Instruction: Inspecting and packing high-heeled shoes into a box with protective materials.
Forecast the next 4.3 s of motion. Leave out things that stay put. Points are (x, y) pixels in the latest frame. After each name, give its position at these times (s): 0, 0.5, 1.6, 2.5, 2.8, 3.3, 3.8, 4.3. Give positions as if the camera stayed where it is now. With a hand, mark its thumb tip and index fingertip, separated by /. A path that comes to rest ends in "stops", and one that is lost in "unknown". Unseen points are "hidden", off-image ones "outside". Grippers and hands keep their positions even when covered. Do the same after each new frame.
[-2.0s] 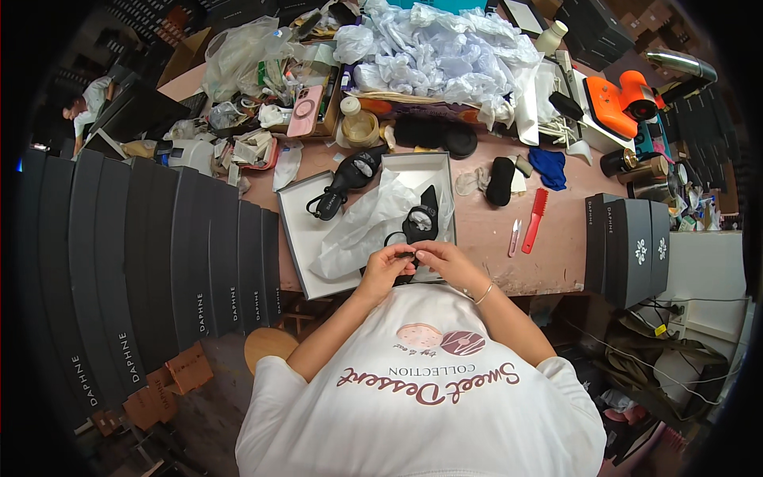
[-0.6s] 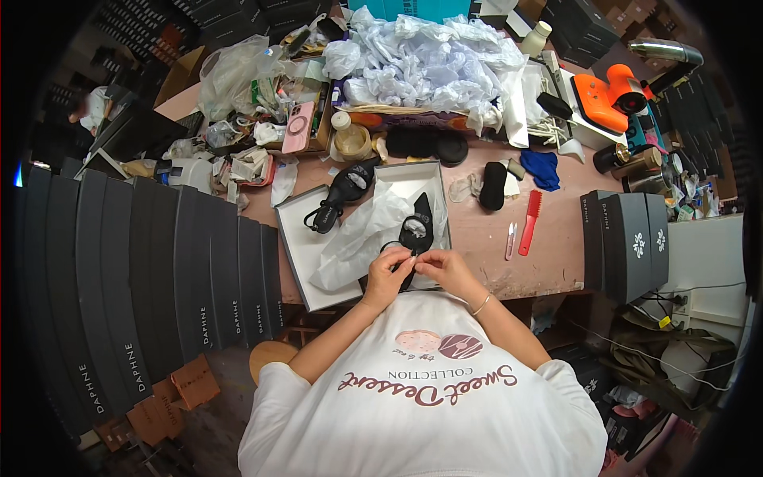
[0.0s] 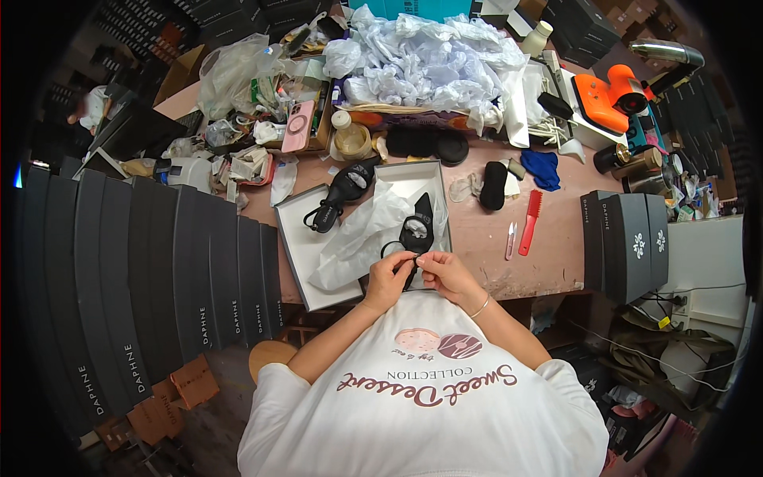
black pointed high-heeled shoe: (414, 240) (413, 240) (343, 262) stops
black pointed high-heeled shoe: (343, 192) (343, 192) (346, 192) (355, 234) stops
left hand: (410, 263)/(412, 255) (411, 263)/(412, 256) (322, 217)/(315, 193) (331, 269)/(329, 261) (344, 271)/(343, 264) (336, 267)/(340, 263) (341, 274)/(343, 268) (342, 261)/(339, 253)
right hand: (420, 258)/(421, 263) (416, 246)/(415, 250) (365, 227)/(362, 221) (342, 267)/(339, 258) (353, 262)/(347, 256) (351, 265)/(346, 262) (354, 271)/(351, 265) (357, 274)/(358, 270)

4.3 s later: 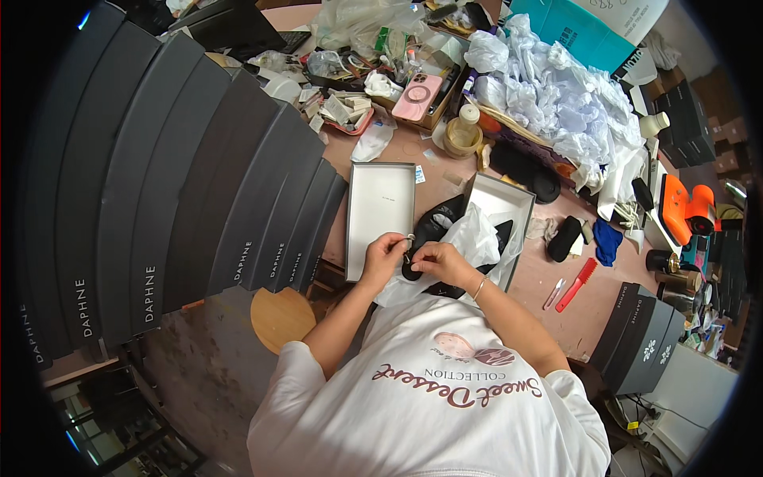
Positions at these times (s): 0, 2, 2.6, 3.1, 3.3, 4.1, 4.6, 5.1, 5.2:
left hand: (404, 246)/(403, 236) (420, 252)/(424, 254) (420, 254)/(423, 248) (422, 254)/(425, 248) (423, 255)/(426, 250) (419, 255)/(422, 250) (400, 256)/(404, 249) (420, 252)/(420, 247) (424, 253)/(424, 249)
right hand: (415, 266)/(417, 261) (432, 252)/(432, 250) (434, 249)/(432, 244) (434, 253)/(434, 248) (434, 253)/(434, 248) (432, 258)/(429, 250) (416, 259)/(412, 251) (425, 256)/(424, 249) (432, 251)/(430, 243)

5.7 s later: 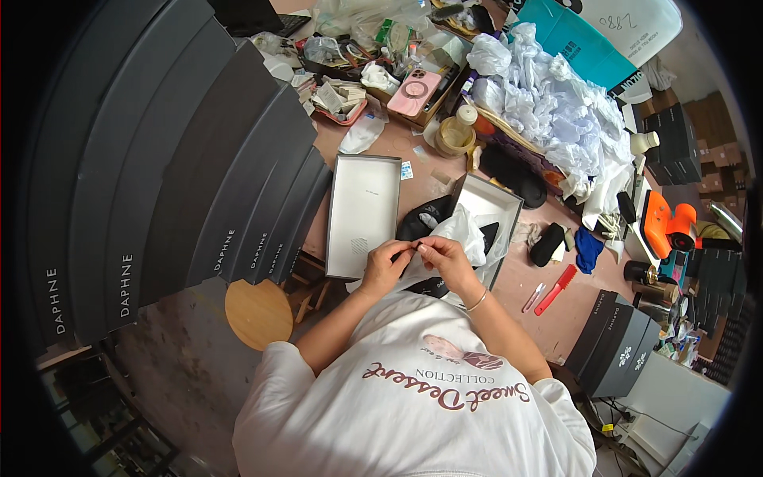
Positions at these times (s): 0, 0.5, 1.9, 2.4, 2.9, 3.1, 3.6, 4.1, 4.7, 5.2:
black pointed high-heeled shoe: (415, 224) (416, 225) (416, 230) (407, 242) (444, 227) (453, 239) (450, 257) (445, 252) (445, 252) (461, 253)
left hand: (411, 251)/(411, 246) (408, 252)/(409, 245) (420, 262)/(420, 256) (409, 296)/(414, 284) (459, 229)/(457, 221) (472, 253)/(470, 244) (461, 250)/(459, 244) (455, 240)/(451, 232) (458, 256)/(449, 240) (463, 295)/(475, 283)
right hand: (420, 245)/(417, 245) (416, 250)/(416, 255) (426, 238)/(424, 241) (427, 232)/(421, 206) (451, 287)/(469, 246) (477, 278)/(480, 260) (538, 284)/(527, 289) (551, 310)/(542, 315) (488, 324)/(490, 324) (484, 304)/(486, 303)

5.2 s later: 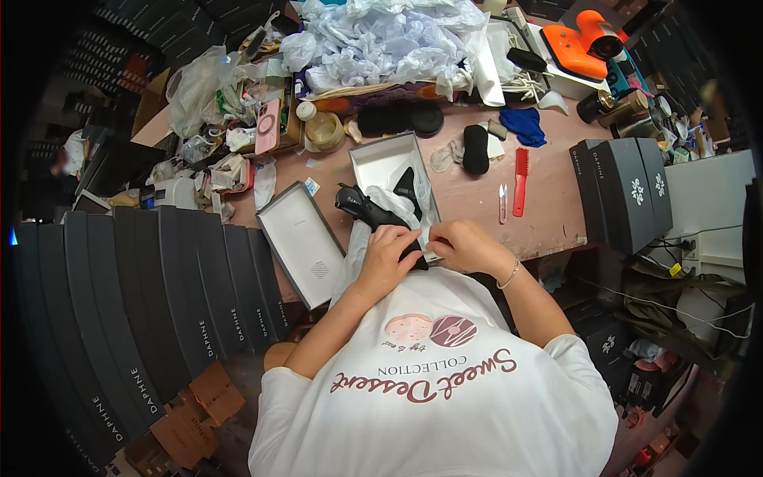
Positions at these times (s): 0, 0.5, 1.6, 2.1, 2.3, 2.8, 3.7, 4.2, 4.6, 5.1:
black pointed high-heeled shoe: (409, 197) (409, 197) (409, 197) (409, 197) (409, 197) (409, 197) (409, 197) (409, 197) (406, 214) (445, 198)
black pointed high-heeled shoe: (380, 219) (381, 222) hidden (380, 223) (380, 223) (380, 224) (358, 232) (347, 229) (345, 229) (366, 224)
white tissue paper sheet: (391, 205) (391, 205) (391, 205) (391, 205) (391, 205) (391, 205) (391, 205) (391, 205) (370, 219) (401, 204)
small metal thread snips: (503, 203) (503, 198) (421, 248) (443, 234) (448, 225) (459, 205) stops
left hand: (413, 252)/(415, 234) (393, 229)/(398, 230) unknown
right hand: (433, 247)/(437, 245) (488, 216)/(498, 201) (424, 256)/(430, 245) (440, 238)/(444, 230) (464, 215)/(471, 189) (503, 268)/(501, 271) (411, 243)/(398, 215) (407, 226)/(409, 220) (407, 231)/(418, 215) (459, 231)/(467, 194)

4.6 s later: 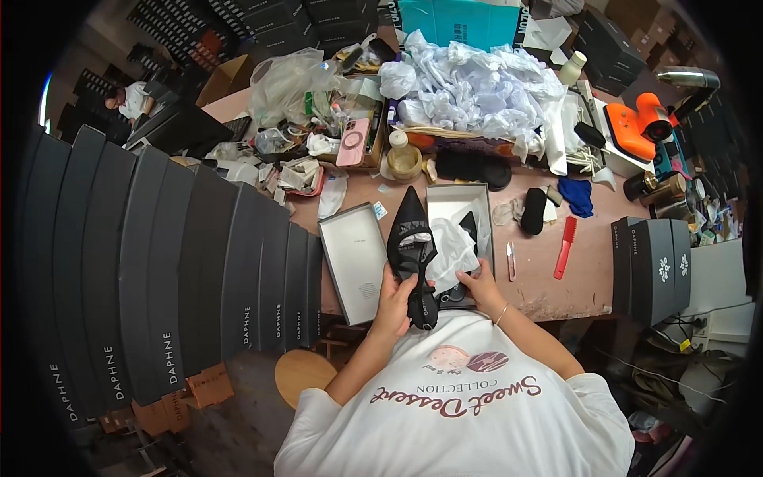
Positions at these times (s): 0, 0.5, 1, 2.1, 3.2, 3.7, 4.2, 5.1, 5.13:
black pointed high-heeled shoe: (465, 256) (511, 249) (491, 239) (496, 242) (477, 263) (491, 246) (555, 252) stops
black pointed high-heeled shoe: (412, 256) (427, 257) (434, 243) (426, 250) (473, 230) (466, 236) (460, 240) stops
white tissue paper sheet: (449, 253) (490, 245) (524, 230) (519, 235) (476, 244) stops
left hand: (415, 274)/(409, 256) (427, 269)/(425, 254) (437, 264)/(449, 250) (436, 273)/(442, 259) (387, 233)/(385, 240) (481, 259)/(483, 240) (459, 263)/(445, 248) (457, 266)/(454, 261) (457, 265)/(455, 260)
right hand: (460, 272)/(471, 260) (514, 280)/(525, 249) (496, 283)/(507, 257) (497, 289)/(518, 260) (501, 300)/(506, 274) (513, 271)/(471, 275) (552, 263)/(529, 261) (550, 269)/(529, 268) (549, 269)/(528, 268)

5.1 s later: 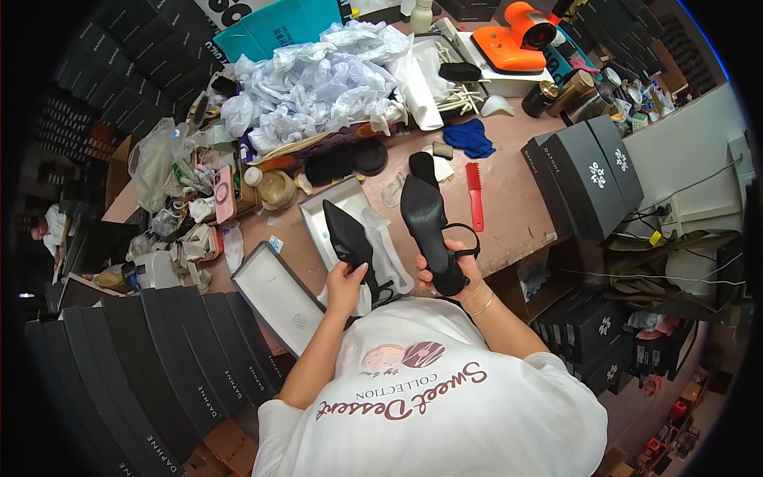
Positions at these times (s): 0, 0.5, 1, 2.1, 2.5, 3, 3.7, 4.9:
black pointed high-heeled shoe: (429, 233) (372, 262) (377, 276) (389, 254) (380, 249) (297, 269) (344, 302) (341, 272)
black pointed high-heeled shoe: (355, 248) (330, 265) (329, 250) (279, 302) stops
black oval shoe sponge: (422, 166) (422, 166) (413, 179) (404, 249) (412, 237) (390, 234) (301, 260) hidden
left hand: (364, 266)/(361, 261) (322, 262)/(343, 257) (305, 258)/(347, 248) (386, 258)/(384, 258) (383, 252)/(389, 240) (292, 248)/(312, 237) (290, 274)/(349, 250) (364, 279)/(353, 286)
right hand: (449, 238)/(423, 248) (394, 271)/(395, 260) (415, 186)/(418, 166) (404, 239)/(400, 228) (414, 227)/(407, 220) (400, 234)/(389, 215) (335, 276)/(326, 268) (377, 255)/(358, 195)

